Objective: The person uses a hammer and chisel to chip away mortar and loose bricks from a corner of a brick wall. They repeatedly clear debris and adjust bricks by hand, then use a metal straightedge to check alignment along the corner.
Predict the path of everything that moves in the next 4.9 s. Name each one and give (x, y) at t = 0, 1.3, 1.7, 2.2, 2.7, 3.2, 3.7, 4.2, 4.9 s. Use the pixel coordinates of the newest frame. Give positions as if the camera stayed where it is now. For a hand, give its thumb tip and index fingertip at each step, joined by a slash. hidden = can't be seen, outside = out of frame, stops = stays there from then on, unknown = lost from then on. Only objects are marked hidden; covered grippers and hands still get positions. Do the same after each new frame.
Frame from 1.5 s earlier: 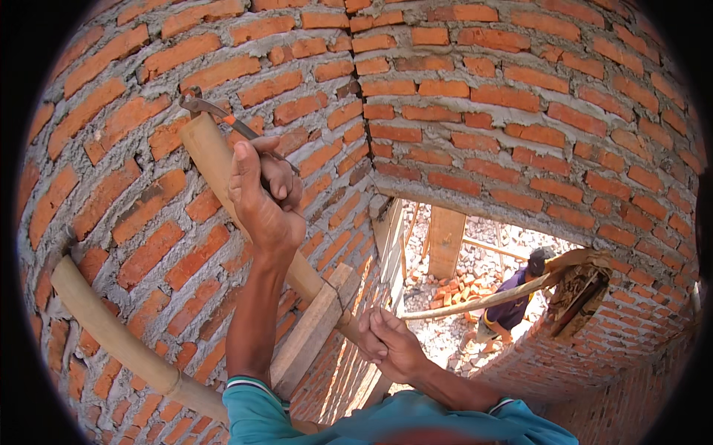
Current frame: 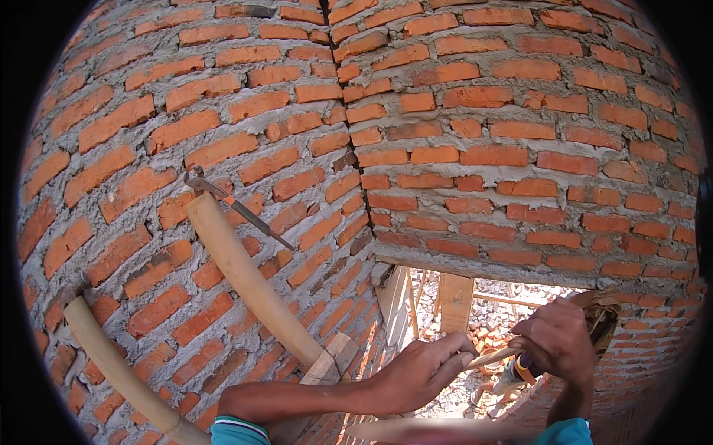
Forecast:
thin tie wire: hidden (529, 224) (495, 217) (443, 280) (425, 290) (410, 264) (415, 272) (454, 244) (450, 222)
left hand: (468, 366)/(463, 365) (519, 232)/(519, 240) (493, 205)/(497, 213) (380, 127)/(384, 134) (337, 128)/(340, 132) (335, 143)/(339, 145) (325, 142)/(332, 145) (343, 127)/(337, 124) (443, 205)/(460, 204)
right hand: (511, 353)/(521, 340) (542, 226)/(546, 198) (497, 239)/(516, 201) (455, 317)/(439, 331) (444, 338)/(437, 338) (447, 345)/(449, 349) (454, 347)/(450, 366) (502, 329)/(498, 351) (472, 302)/(473, 281)

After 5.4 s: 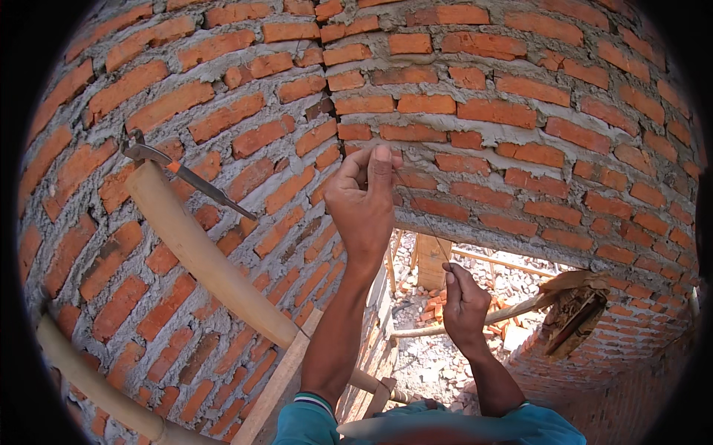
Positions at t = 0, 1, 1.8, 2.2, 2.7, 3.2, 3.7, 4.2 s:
thin tie wire: (429, 217) (452, 235) (390, 157) (354, 201) (339, 187) (345, 174) (347, 184) (371, 145)
left hand: (384, 150)/(389, 153) (364, 174)/(363, 170) (346, 127)/(368, 125) (303, 119)/(311, 126) (284, 91)/(289, 111) (275, 87)/(278, 101) (275, 91)/(285, 106) (262, 70)/(277, 84)
right hand: (451, 276)/(448, 265) (468, 248)/(456, 251) (426, 207)/(411, 212) (384, 258)/(371, 267) (379, 263)/(362, 267) (378, 247)/(369, 243) (394, 247)/(379, 252) (418, 194)/(416, 178)

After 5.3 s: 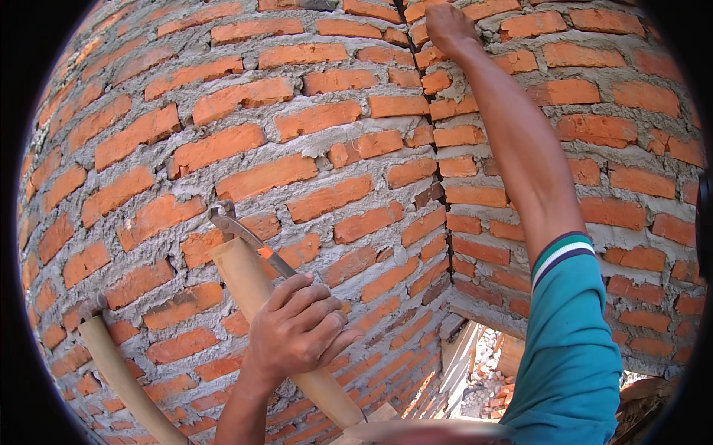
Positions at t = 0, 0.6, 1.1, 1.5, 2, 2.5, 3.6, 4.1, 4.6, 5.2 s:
left hand: (355, 332)/(339, 322) (356, 333)/(341, 323) (357, 331)/(338, 325) (352, 329)/(340, 321) (346, 334)/(337, 324) (255, 270)/(236, 248) unknown
right hand: (435, 17)/(434, 20) (421, 22)/(421, 24) (435, 1)/(435, 5) outside (469, 15)/(467, 14) (473, 31)/(478, 20) outside/(420, 444) outside/(408, 411) outside/(394, 414) (375, 427)/(383, 407)

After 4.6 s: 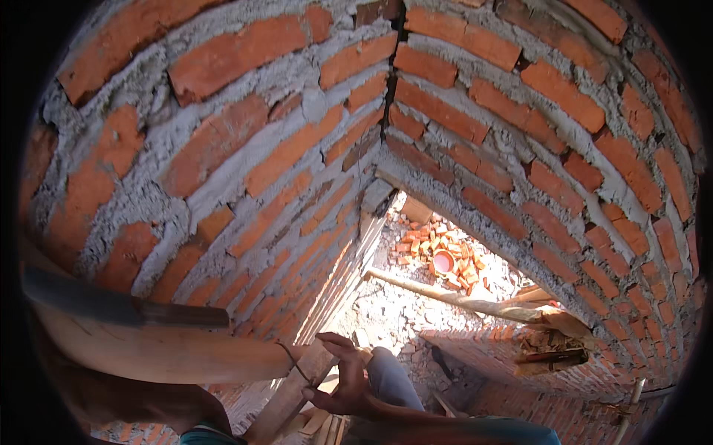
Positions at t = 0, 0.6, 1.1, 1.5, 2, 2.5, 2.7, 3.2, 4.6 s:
right hand: (302, 388)/(327, 342) (311, 368)/(310, 330) unknown

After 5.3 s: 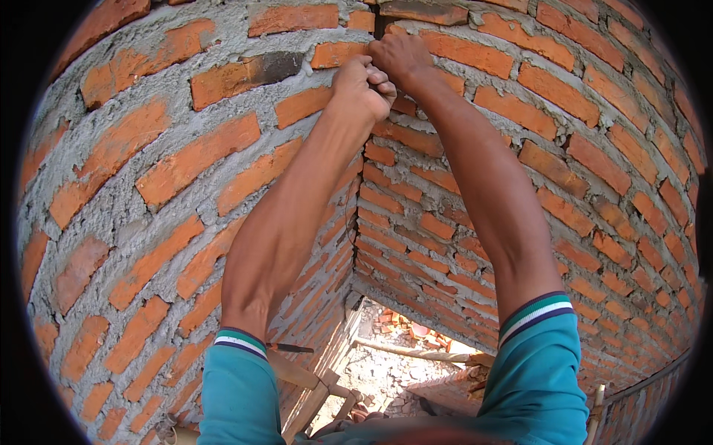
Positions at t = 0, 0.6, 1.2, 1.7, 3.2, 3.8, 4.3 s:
thin tie wire: (371, 56) (380, 62) (373, 49) (371, 50) (392, 69) hidden hidden
long silver metal channel: hidden hidden hidden hidden (444, 403) (444, 403) (400, 331)
left hand: (369, 58)/(364, 65) (357, 80)/(355, 81) (357, 83)/(354, 81) (371, 72)/(364, 71) (338, 77)/(335, 76) unknown
right hand: (377, 53)/(382, 53) (398, 70)/(388, 64) (383, 46)/(385, 47) (379, 47)/(380, 51) (447, 87)/(439, 79) (452, 167)/(470, 128) (397, 343)/(414, 331)

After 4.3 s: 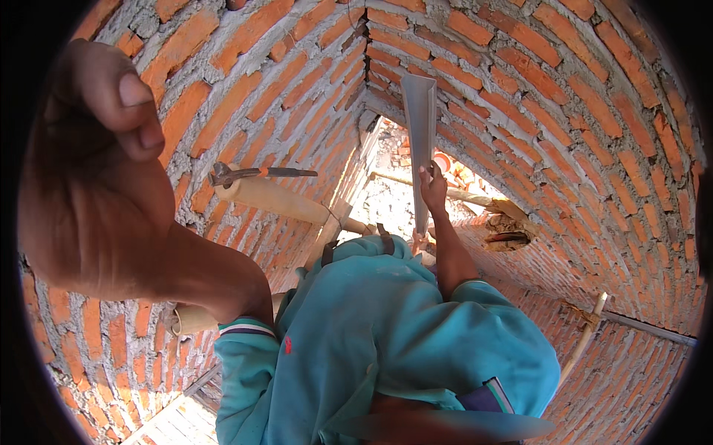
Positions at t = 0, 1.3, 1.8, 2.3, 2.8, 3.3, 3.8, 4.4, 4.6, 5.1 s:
long silver metal channel: (421, 156) hidden (265, 111) (331, 66) (348, 28) outside outside hidden hidden hidden
right hand: (417, 171)/(436, 160) (560, 7)/(553, 11) unknown

